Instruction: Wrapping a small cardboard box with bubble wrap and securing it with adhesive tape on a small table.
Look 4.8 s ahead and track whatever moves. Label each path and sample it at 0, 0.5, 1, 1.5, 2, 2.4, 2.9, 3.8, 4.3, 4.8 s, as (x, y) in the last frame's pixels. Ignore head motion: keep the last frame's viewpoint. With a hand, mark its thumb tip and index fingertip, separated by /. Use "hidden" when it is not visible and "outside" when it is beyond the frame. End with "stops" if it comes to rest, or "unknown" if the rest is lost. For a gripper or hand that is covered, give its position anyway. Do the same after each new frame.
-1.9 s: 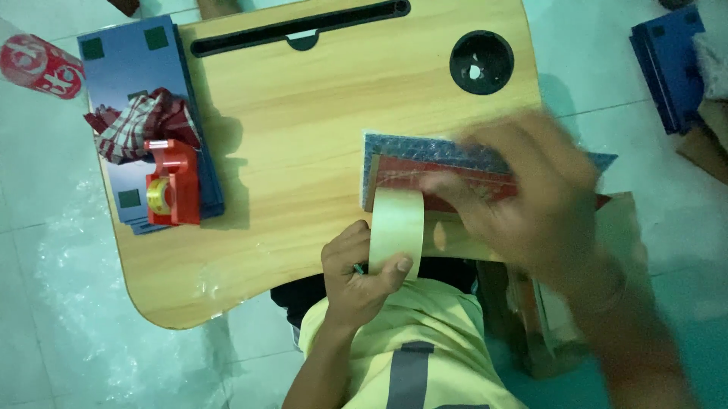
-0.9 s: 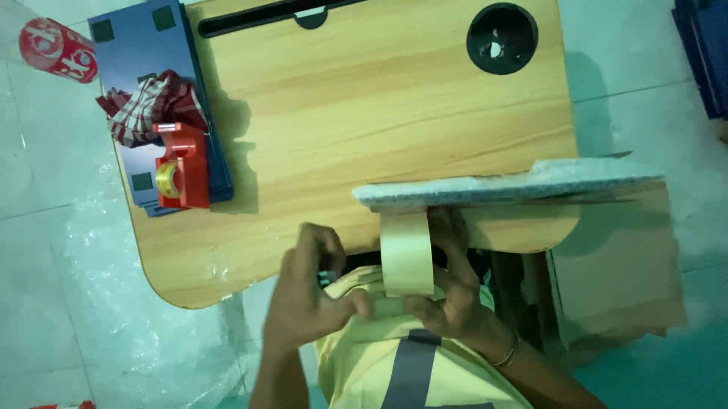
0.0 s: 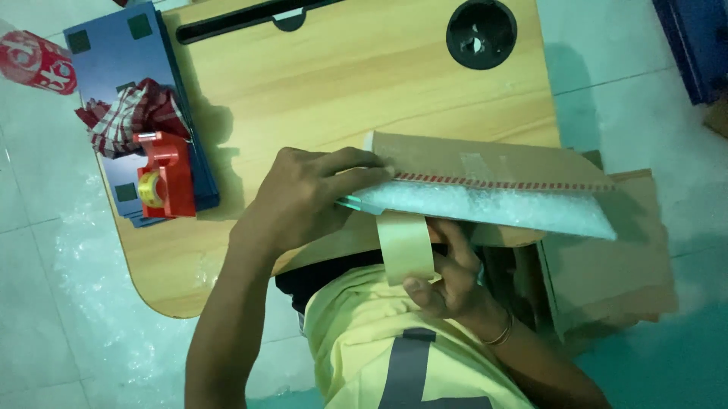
bubble-wrapped flat box in red cardboard sleeve: (483, 185) (472, 191) (481, 132) (482, 118) (453, 123) (466, 126) (470, 121) stops
roll of clear packing tape: (405, 247) (397, 230) (399, 216) (399, 216) (393, 218) (396, 216) (399, 218) (394, 212) stops
small green cutter knife: (357, 204) (360, 169) (334, 144) (355, 156) (341, 148) (337, 140) (327, 141) (361, 162) hidden hidden
left hand: (342, 201)/(385, 170) (332, 180)/(369, 157) (353, 169)/(362, 137) (379, 166)/(375, 148) (376, 164)/(364, 153) (379, 172)/(367, 150) (371, 169)/(347, 118) (321, 198)/(346, 163) (354, 175)/(366, 157) (309, 198)/(332, 161)
right hand: (409, 282)/(404, 249) (405, 271)/(405, 247) (403, 259)/(400, 206) (399, 258)/(405, 216) (412, 197)/(429, 164) (366, 184)/(395, 136) (395, 125)/(406, 155) (359, 174)/(389, 148) (372, 155)/(386, 143) (353, 179)/(387, 142)

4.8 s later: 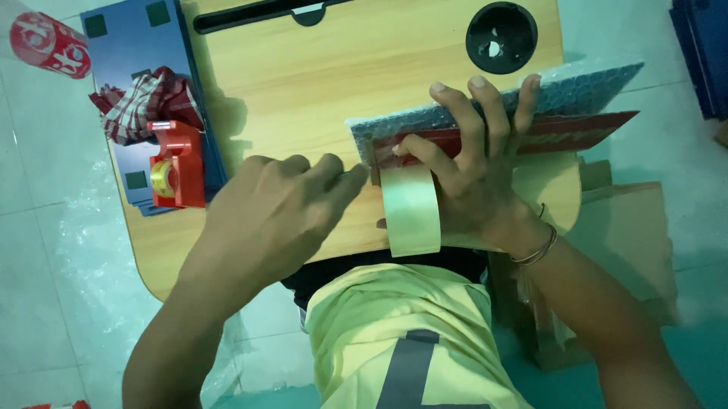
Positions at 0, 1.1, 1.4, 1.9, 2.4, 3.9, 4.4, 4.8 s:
bubble-wrapped flat box in red cardboard sleeve: (496, 123) (493, 124) (497, 125) (486, 126) (475, 122) (467, 124) (468, 124) (469, 131)
roll of clear packing tape: (411, 210) (413, 241) (407, 246) (328, 237) (320, 231) (305, 201) stops
small green cutter knife: hidden (362, 258) (370, 279) (290, 277) (284, 271) (274, 238) (277, 238) (280, 242)
left hand: (328, 193)/(353, 157) (413, 321)/(385, 264) (409, 298)/(404, 279) (345, 282)/(334, 265) (340, 275)/(324, 265) (327, 239)/(303, 243) (329, 241)/(313, 236) (331, 228)/(320, 228)
right hand: (369, 176)/(405, 140) (367, 196)/(407, 129) (382, 168)/(410, 135) (366, 192)/(403, 142) (368, 195)/(386, 121) (370, 188)/(395, 130) (372, 190)/(385, 134) (366, 192)/(371, 121)

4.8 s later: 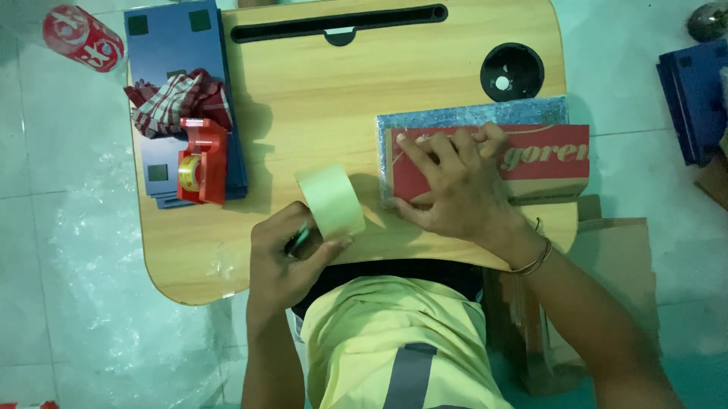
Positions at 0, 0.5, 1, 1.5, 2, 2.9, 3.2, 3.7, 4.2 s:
bubble-wrapped flat box in red cardboard sleeve: (482, 153) (479, 152) (486, 155) (481, 162) (460, 163) (433, 176) stops
roll of clear packing tape: (331, 202) (349, 192) (341, 187) (313, 131) (356, 151) (395, 218) (397, 219) (404, 231) (410, 240)
small green cutter knife: (300, 240) (324, 244) (321, 229) (316, 168) (319, 212) (378, 276) (384, 271) (405, 282) (415, 290)
left hand: (350, 230)/(339, 230) (350, 229)/(342, 233) (348, 225)/(335, 227) (327, 180)/(314, 160) (346, 211)/(343, 182) (405, 281)/(397, 257) (400, 276)/(399, 249) (404, 292)/(406, 261) (407, 299)/(412, 264)
right hand: (382, 201)/(395, 136) (376, 211)/(395, 150) (382, 203)/(389, 150) (462, 169)/(497, 98) (497, 188)/(527, 119) (409, 210)/(416, 196) (419, 197)/(420, 190) (436, 220)/(448, 228) (441, 218)/(465, 232)

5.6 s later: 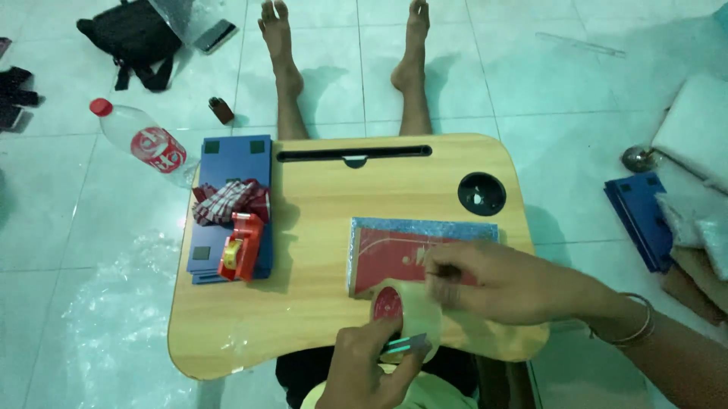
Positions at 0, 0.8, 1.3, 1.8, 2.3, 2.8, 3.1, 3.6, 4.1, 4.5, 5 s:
roll of clear packing tape: (406, 318) (403, 314) (413, 318) (413, 310) (417, 316) (464, 312) (467, 311) (464, 307) (459, 302) (461, 301) (460, 297)
small green cutter knife: (404, 344) (403, 336) (399, 356) (398, 349) (393, 350) (426, 358) (435, 352) (433, 343) stops
left hand: (420, 350)/(416, 340) (418, 353)/(411, 340) (421, 371)/(417, 351) (417, 362)/(415, 346) (422, 362)/(422, 350) (456, 368)/(460, 337) (466, 361)/(462, 333) (461, 347)/(460, 324) (453, 343)/(453, 318) (449, 347)/(454, 319) (461, 339)/(453, 320)
right hand: (427, 284)/(452, 295) (426, 325)/(434, 306) (430, 305)/(442, 295) (432, 296)/(449, 285) (442, 305)/(460, 292) (489, 288)/(505, 275) (484, 259)/(503, 246) (469, 250)/(485, 239) (464, 251)/(483, 239) (465, 247)/(482, 239) (464, 244)/(480, 235)

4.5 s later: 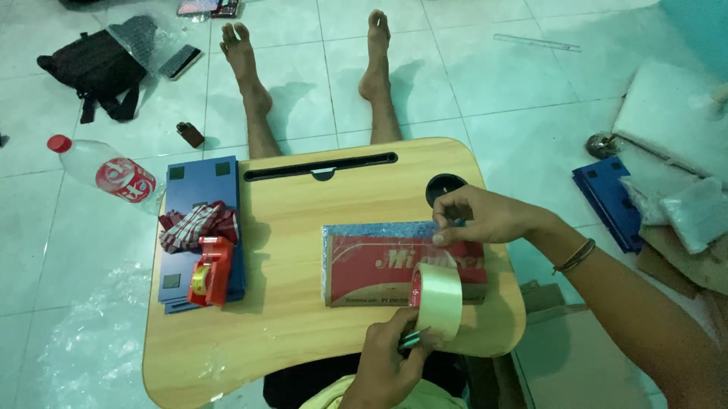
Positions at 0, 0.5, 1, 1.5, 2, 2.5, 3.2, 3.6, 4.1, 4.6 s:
bubble-wrapped flat box in red cardboard sleeve: (403, 264) (395, 256) (376, 239) (382, 238) (382, 238) (380, 233) (374, 232) stops
roll of clear packing tape: (436, 299) (434, 294) (422, 311) (441, 311) (450, 301) (448, 292) (444, 294) stops
small green cutter knife: (411, 340) (408, 339) (403, 358) (413, 347) (418, 325) (419, 317) (423, 323) (419, 324) (415, 317) (417, 316)
left hand: (427, 346)/(430, 317) (438, 336)/(428, 318) (414, 364)/(420, 334) (445, 347)/(436, 329) (457, 323)/(453, 311) (444, 309)/(443, 330) (443, 317)/(447, 319) (443, 311)/(445, 331) stops
right hand: (436, 245)/(451, 236) (432, 242)/(446, 232) (427, 264)/(438, 255) (436, 246)/(441, 239) (434, 242)/(442, 234) (434, 236)/(440, 232) (436, 232)/(440, 219) (430, 228)/(440, 216) (424, 224)/(438, 195) (433, 214)/(432, 196)

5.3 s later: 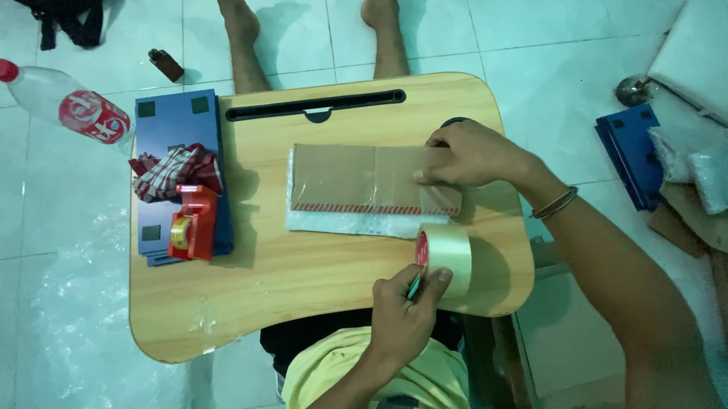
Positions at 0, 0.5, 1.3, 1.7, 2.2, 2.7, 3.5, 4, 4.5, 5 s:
bubble-wrapped flat box in red cardboard sleeve: (373, 190) (384, 166) (401, 175) (376, 208) (382, 202) (374, 216) (395, 177) (400, 170) (396, 169) (397, 163)
roll of clear packing tape: (444, 259) (434, 260) (443, 285) (451, 315) (440, 291) (434, 294) (450, 259) (458, 247) (458, 241) (458, 236)
small green cutter knife: (415, 285) (399, 292) (399, 316) (406, 330) (396, 315) (394, 303) (409, 259) (419, 244) (427, 223) (432, 217)
left hand: (444, 275)/(439, 296) (433, 283)/(433, 285) (430, 303)/(433, 304) (436, 337)/(426, 309) (439, 314)/(418, 296) (436, 292)/(421, 307) (448, 246)/(431, 276) (457, 234)/(435, 262) (457, 217)/(435, 248) (460, 209)/(440, 240)
right hand: (419, 181)/(438, 159) (437, 166)/(434, 152) (467, 163)/(457, 158) (471, 199)/(443, 175) (461, 203)/(436, 203) (444, 220)/(431, 227) (476, 232)/(464, 204) (480, 224)/(471, 183) (487, 208)/(473, 175) (473, 197)/(460, 180)

